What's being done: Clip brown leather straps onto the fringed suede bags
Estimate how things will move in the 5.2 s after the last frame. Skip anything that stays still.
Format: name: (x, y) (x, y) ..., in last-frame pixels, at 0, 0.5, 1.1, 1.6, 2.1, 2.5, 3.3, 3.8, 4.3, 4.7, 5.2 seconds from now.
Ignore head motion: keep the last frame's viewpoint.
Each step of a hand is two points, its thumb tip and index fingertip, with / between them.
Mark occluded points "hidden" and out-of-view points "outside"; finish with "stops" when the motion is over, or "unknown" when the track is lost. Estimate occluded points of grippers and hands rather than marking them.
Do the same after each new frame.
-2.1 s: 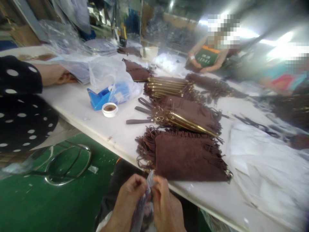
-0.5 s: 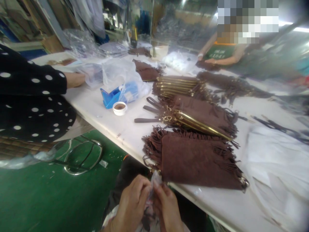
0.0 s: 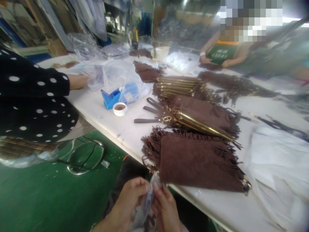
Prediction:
brown strap in clear plastic sleeve: (146, 202) (149, 208) (149, 212) (146, 208) (149, 206) (151, 200) (157, 218) (148, 225) outside (145, 227) (134, 224)
left hand: (152, 185)/(149, 190) (152, 196)/(154, 196) (151, 199)/(154, 197) (154, 187)/(151, 194) (149, 193)/(149, 200) (151, 190)/(152, 195) (160, 203)/(160, 195) (155, 197)/(158, 202) (153, 197)/(160, 204) (156, 198)/(155, 199) (150, 190)/(152, 199)
right hand: (156, 185)/(153, 185) (156, 188)/(153, 188) (155, 190)/(151, 190) (153, 187)/(152, 188) (153, 188)/(151, 186) (153, 191)/(151, 187) (164, 210)/(163, 200) (150, 217)/(150, 220) (147, 217)/(151, 223) (145, 222)/(145, 225) (163, 204)/(155, 205)

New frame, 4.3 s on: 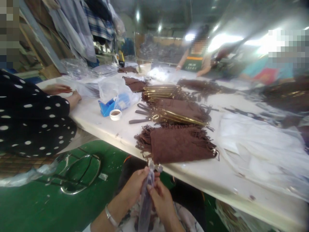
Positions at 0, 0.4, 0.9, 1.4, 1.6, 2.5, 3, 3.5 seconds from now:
brown strap in clear plastic sleeve: (146, 200) (147, 194) (138, 192) (133, 190) (134, 189) (138, 191) (142, 189) (143, 188)
left hand: (149, 167)/(157, 176) (153, 171)/(152, 175) (148, 170)/(150, 175) (144, 170)/(149, 174) (145, 170)/(151, 174) (147, 170)/(151, 172) (152, 169)/(148, 178) (152, 169)/(150, 177)
right hand: (148, 186)/(151, 192) (146, 191)/(147, 194) (158, 173)/(153, 179) (149, 170)/(147, 175) (152, 173)/(151, 178) (154, 171)/(150, 175) (154, 173)/(151, 177) (155, 178)/(151, 172)

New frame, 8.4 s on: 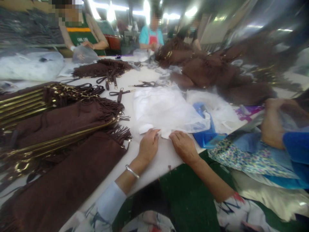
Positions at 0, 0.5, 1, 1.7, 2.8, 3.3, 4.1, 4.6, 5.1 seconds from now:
small translucent white wrapping piece: (165, 134) (165, 133) (164, 133) (169, 137) (147, 192) outside outside outside outside
left hand: (157, 135)/(161, 130) (156, 135)/(160, 130) (156, 136)/(159, 131) (168, 143)/(168, 135) (150, 199)/(151, 175) outside outside outside outside
right hand: (172, 140)/(171, 137) (174, 137)/(172, 136) (174, 137)/(170, 135) (176, 137)/(173, 136) (153, 178)/(158, 184) outside outside outside outside

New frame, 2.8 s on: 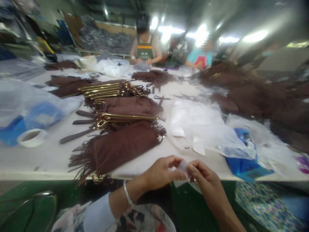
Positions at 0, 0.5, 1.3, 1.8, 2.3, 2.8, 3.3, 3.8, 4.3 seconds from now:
small translucent white wrapping piece: (182, 173) (127, 187) (81, 209) (79, 208) (78, 209) (77, 210) (73, 215) (87, 207) (96, 200)
left hand: (188, 176)/(186, 164) (130, 187)/(123, 190) (81, 205)/(82, 214) (77, 207)/(79, 212) (69, 216)/(78, 213) (67, 218)/(75, 216) (65, 219)/(73, 220) (85, 205)/(92, 209) (93, 199)/(100, 192)
right hand: (189, 166)/(190, 174) (133, 181)/(138, 187) (101, 187)/(109, 180) (86, 189)/(91, 194) (85, 187)/(92, 191) (86, 186)/(92, 191) (86, 188)/(91, 194) (93, 192)/(99, 189) (101, 194)/(104, 197)

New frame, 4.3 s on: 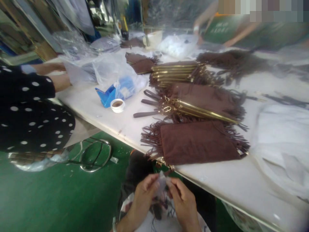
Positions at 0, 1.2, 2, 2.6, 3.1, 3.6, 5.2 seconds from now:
small translucent white wrapping piece: (162, 184) (168, 179) (170, 182) (172, 180) (170, 183) (171, 184) hidden
left hand: (160, 182)/(161, 176) (164, 173)/(167, 170) (171, 169)/(169, 172) (172, 169)/(171, 173) (171, 173)/(173, 174) (173, 170)/(171, 175) unknown
right hand: (168, 182)/(166, 184) (177, 175)/(174, 177) (178, 174)/(176, 174) (179, 176)/(176, 173) (175, 182)/(173, 172) (177, 186)/(173, 173) unknown

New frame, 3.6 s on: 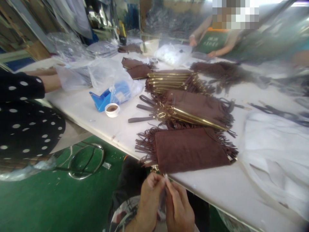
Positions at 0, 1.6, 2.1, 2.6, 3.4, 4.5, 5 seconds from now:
small translucent white wrapping piece: (164, 192) hidden hidden hidden (156, 198) (155, 196) (158, 194)
right hand: (170, 194)/(166, 181) outside outside outside (170, 183)/(162, 183) (167, 182)/(159, 183) (165, 179)/(160, 182)

